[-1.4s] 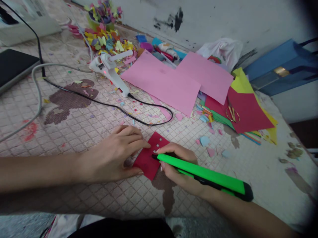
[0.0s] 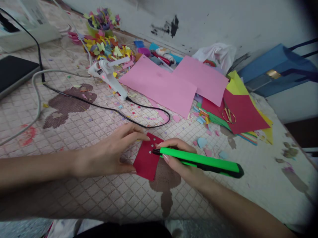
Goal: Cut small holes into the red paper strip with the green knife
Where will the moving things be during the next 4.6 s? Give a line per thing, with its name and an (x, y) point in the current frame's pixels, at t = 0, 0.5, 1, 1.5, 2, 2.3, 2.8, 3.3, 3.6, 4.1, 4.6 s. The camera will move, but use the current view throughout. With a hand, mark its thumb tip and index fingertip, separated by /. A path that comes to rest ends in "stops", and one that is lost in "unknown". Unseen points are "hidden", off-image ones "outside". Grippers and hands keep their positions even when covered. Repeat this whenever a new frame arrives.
green and black utility knife: (199, 162) (208, 168) (199, 156) (204, 158) (200, 174) (197, 173) (195, 174) (194, 179) (197, 174) stops
left hand: (136, 165)/(150, 143) (139, 171)/(158, 144) (138, 170)/(157, 142) (138, 170)/(154, 138) (141, 177)/(153, 142) (140, 177)/(153, 143) (141, 177)/(153, 143) (140, 176)/(154, 144) (141, 178)/(153, 143) (141, 178)/(154, 145) (140, 176)/(154, 146)
right hand: (163, 154)/(159, 149) (168, 154)/(165, 148) (165, 151)/(161, 146) (169, 148)/(167, 142) (162, 162)/(156, 158) (158, 163)/(152, 158) (159, 163)/(151, 159) (157, 164)/(149, 160) (159, 162)/(153, 160) stops

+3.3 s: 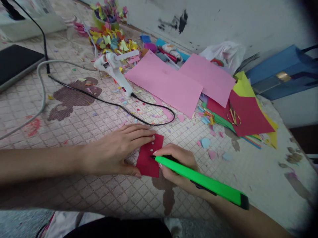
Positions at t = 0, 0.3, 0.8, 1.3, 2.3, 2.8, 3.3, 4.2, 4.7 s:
green and black utility knife: (200, 179) (203, 174) (204, 176) (202, 176) (205, 177) (209, 176) (209, 165) (204, 176) (201, 176)
left hand: (143, 173)/(158, 142) (144, 175)/(157, 141) (144, 175)/(158, 143) (143, 173)/(158, 144) (144, 174)/(156, 143) (141, 165)/(154, 144) (145, 167)/(163, 138) (143, 163)/(155, 148) (144, 163)/(155, 150)
right hand: (161, 162)/(153, 158) (164, 160)/(158, 158) (164, 161)/(158, 158) (164, 160)/(156, 158) (165, 162)/(159, 158) (168, 161)/(162, 159) (171, 159)/(168, 152) (165, 163)/(158, 158) (164, 163)/(156, 158)

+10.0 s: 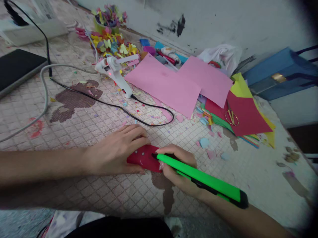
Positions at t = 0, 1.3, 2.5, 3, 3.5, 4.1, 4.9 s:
small red paper strip: (145, 157) (144, 157) (145, 156) (140, 160) (138, 161) (141, 162) (141, 162)
green and black utility knife: (200, 178) (200, 177) (203, 170) (201, 171) (198, 170) (200, 175) (197, 175)
left hand: (143, 167)/(149, 147) (143, 159)/(149, 148) (144, 161)/(148, 148) (137, 152)/(148, 141) (124, 168)/(149, 148) (130, 178)/(150, 149) (129, 177)/(148, 149)

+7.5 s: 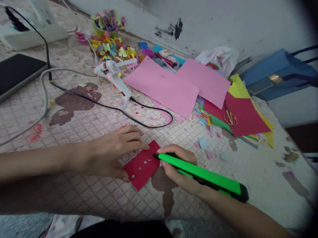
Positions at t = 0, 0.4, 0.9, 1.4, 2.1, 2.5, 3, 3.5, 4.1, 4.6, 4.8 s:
small red paper strip: (143, 165) (143, 165) (143, 165) (145, 165) (153, 166) (154, 172) stops
green and black utility knife: (200, 174) (200, 175) (199, 176) (205, 168) (206, 165) (208, 174) (204, 177) (204, 177) (203, 178) (205, 173) (204, 176)
left hand: (130, 177)/(149, 153) (131, 179)/(149, 152) (130, 178)/(148, 152) (132, 180)/(148, 152) (134, 184)/(152, 153) (138, 180)/(152, 157) (135, 180)/(154, 167) (133, 182)/(153, 174) (132, 183)/(153, 174) stops
right hand: (163, 160)/(157, 155) (163, 161)/(157, 155) (162, 161)/(157, 155) (169, 154)/(165, 149) (169, 153)/(166, 148) (168, 160)/(163, 156) (166, 163)/(160, 160) (167, 163)/(159, 161) stops

